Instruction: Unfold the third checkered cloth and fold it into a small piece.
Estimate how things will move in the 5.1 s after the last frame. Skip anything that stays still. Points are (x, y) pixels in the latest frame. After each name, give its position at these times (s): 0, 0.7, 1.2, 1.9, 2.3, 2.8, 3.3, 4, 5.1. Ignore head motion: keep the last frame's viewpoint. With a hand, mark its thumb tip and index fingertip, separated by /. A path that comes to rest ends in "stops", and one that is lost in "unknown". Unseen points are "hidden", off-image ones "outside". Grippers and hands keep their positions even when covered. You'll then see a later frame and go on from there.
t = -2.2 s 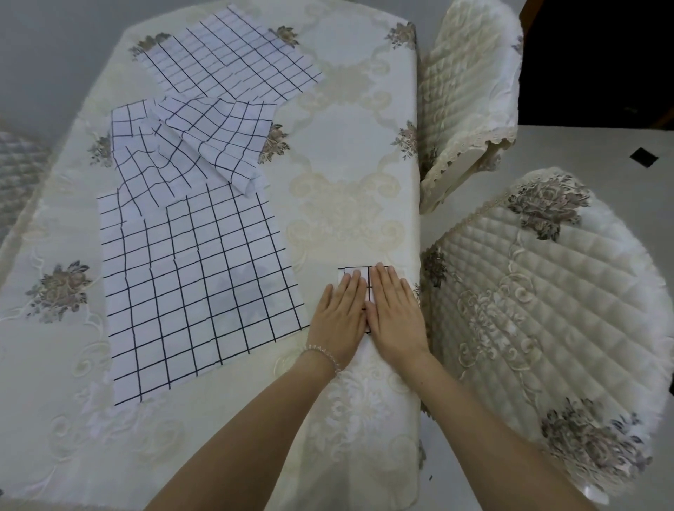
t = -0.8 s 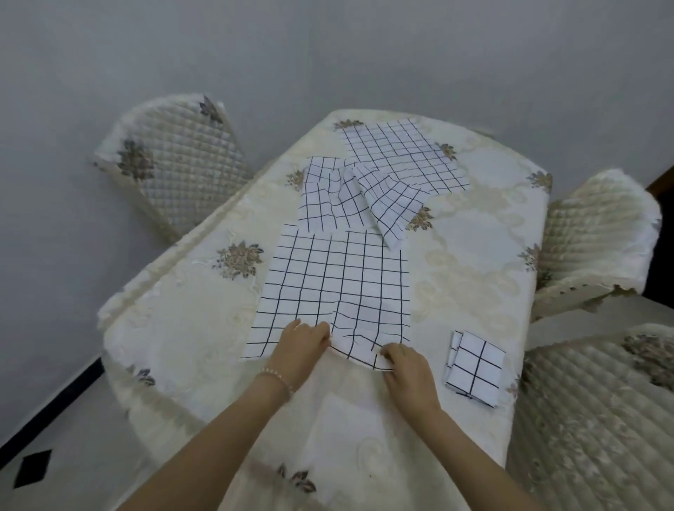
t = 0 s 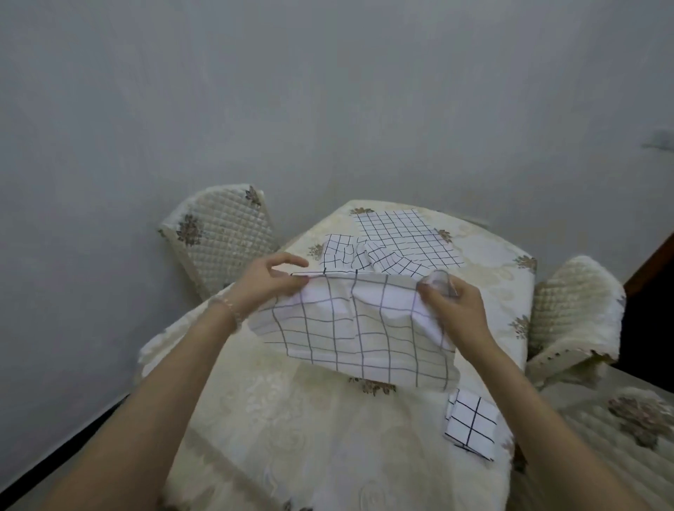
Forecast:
white checkered cloth: (356, 327) (331, 358) (348, 409) (342, 393) (346, 398) (343, 392) (341, 398) (340, 397) (342, 404)
left hand: (310, 278)/(309, 266) (295, 300)/(291, 304) (302, 341)/(291, 330) (348, 340)/(348, 324) (326, 334)/(325, 318) (337, 359)/(337, 340) (301, 384)/(301, 362) (300, 429)/(298, 403) (301, 492)/(303, 469)
right hand: (422, 287)/(424, 291) (405, 315)/(412, 316) (399, 351)/(408, 349) (347, 329)/(351, 320) (375, 339)/(384, 325) (355, 348)/(367, 334) (386, 391)/(397, 372) (382, 440)/(392, 415) (389, 487)/(401, 455)

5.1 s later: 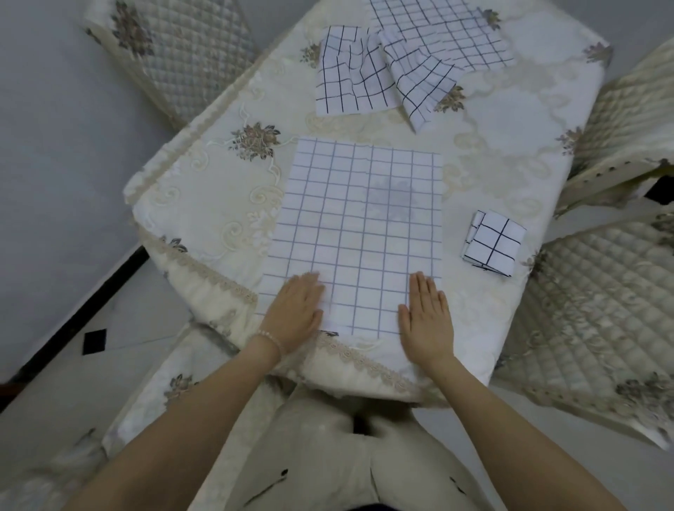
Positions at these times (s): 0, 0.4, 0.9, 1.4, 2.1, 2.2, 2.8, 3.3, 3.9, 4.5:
white checkered cloth: (356, 234) (356, 235) (361, 223) (367, 212) (354, 238) (354, 245) stops
left hand: (318, 310)/(318, 293) (321, 342)/(329, 342) (313, 316)/(326, 305) (280, 250)/(287, 250) (269, 216)/(262, 231) (272, 215)/(272, 229) (282, 219)/(270, 227) (285, 218)/(272, 228) (285, 218)/(273, 226) (377, 255)/(380, 236)
right hand: (405, 303)/(417, 277) (383, 311)/(387, 282) (387, 313)/(381, 313) (432, 244)/(435, 250) (443, 236)/(449, 250) (443, 238)/(449, 251) (434, 238)/(434, 246) (427, 242)/(443, 231) (364, 240)/(378, 222) (398, 250)/(413, 230)

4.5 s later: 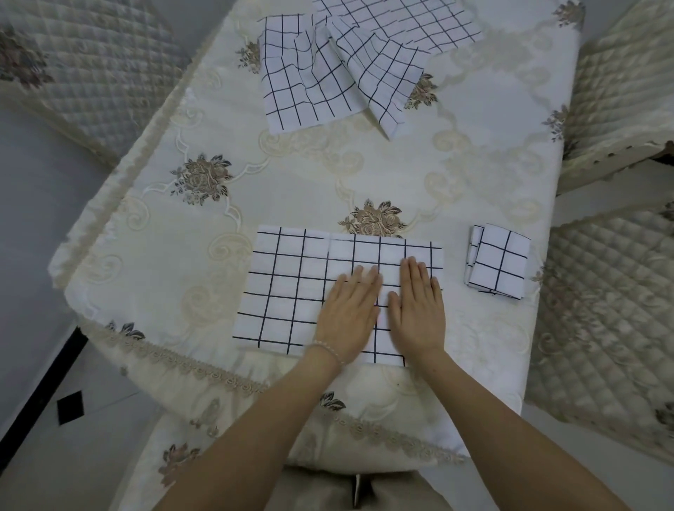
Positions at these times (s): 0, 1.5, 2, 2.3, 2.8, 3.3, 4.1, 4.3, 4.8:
white checkered cloth: (342, 295) (344, 296) (344, 298) (345, 297) (357, 302) (393, 301) (400, 305) stops
left hand: (374, 303)/(372, 276) (277, 308)/(269, 275) (238, 330)/(209, 316) (250, 340)/(228, 339) (264, 323)/(260, 330) (409, 344)/(407, 353) (360, 344)/(356, 326) (357, 345)/(357, 327) (344, 354)/(347, 333)
right hand: (395, 291)/(408, 261) (397, 333)/(411, 300) (396, 335)/(412, 301) (397, 335)/(413, 302) (399, 336)/(414, 302) (440, 322)/(425, 313) (443, 340)/(447, 337) (443, 339)/(452, 329) (365, 336)/(357, 309)

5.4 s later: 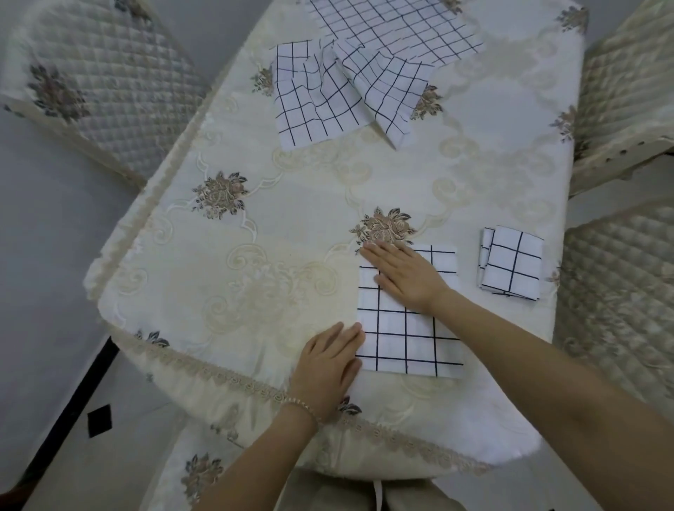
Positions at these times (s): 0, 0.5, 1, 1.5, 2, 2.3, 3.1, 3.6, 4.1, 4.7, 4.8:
left hand: (357, 359)/(361, 334) (359, 358)/(363, 336) (359, 359)/(361, 335) (402, 343)/(394, 313) (367, 367)/(372, 361) (365, 356)/(367, 357) (348, 353)/(365, 330) (369, 321)/(366, 331) (369, 311)/(366, 315) (368, 306)/(361, 313) (369, 305)/(360, 312)
right hand: (377, 273)/(366, 248) (421, 297)/(430, 267) (396, 331)/(404, 299) (425, 330)/(436, 299) (424, 332)/(435, 299) (424, 332)/(435, 300) (456, 343)/(455, 350) (459, 322)/(464, 323) (460, 308)/(465, 314) (460, 306)/(468, 309) (458, 306)/(471, 305)

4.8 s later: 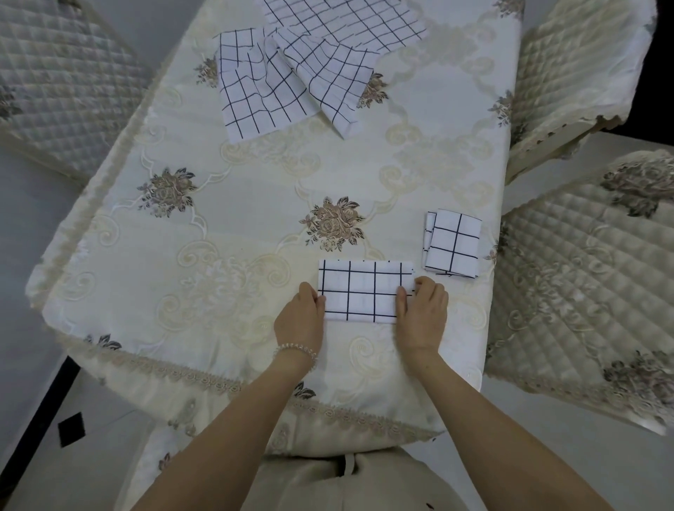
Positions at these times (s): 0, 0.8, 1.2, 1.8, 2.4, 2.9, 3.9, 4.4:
white checkered cloth: (365, 291) (365, 289) (365, 289) (367, 289) (363, 286) (361, 291) (365, 298) (389, 302)
left hand: (318, 293)/(311, 301) (382, 294)/(379, 267) (332, 287)/(327, 260) (332, 290)/(327, 261) (332, 286)/(324, 261) (320, 314)/(303, 290) (331, 313)/(327, 312) (371, 295)/(371, 300)
right hand: (404, 288)/(416, 287) (406, 287)/(409, 292) (406, 287)/(408, 292) (343, 288)/(353, 261) (381, 286)/(398, 257) (382, 289)/(398, 261) (357, 326)/(363, 296) (387, 322)/(384, 329)

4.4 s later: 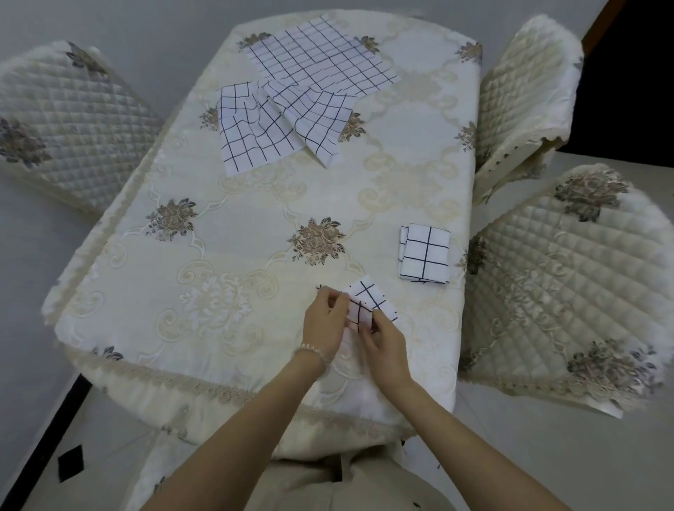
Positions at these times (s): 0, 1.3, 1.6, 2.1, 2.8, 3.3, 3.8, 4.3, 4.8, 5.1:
white checkered cloth: (361, 303) (378, 320) (376, 323) (374, 321) (376, 322) (376, 320) (375, 322) (376, 320) (374, 320) (390, 298)
left hand: (345, 297)/(344, 301) (345, 318)/(336, 335) (347, 324)/(335, 337) (341, 323)/(336, 335) (352, 333)/(351, 312) (352, 334)/(350, 308) (359, 334)/(355, 303) (357, 332)/(356, 297) (356, 330)/(357, 294) (353, 303)/(343, 280)
right hand: (362, 324)/(359, 329) (403, 333)/(404, 338) (405, 334)/(405, 340) (405, 324)/(409, 333) (399, 326)/(408, 337) (363, 333)/(381, 337) (399, 337)/(415, 337) (396, 338)/(403, 319) (393, 321)/(399, 326) (410, 306)/(412, 311)

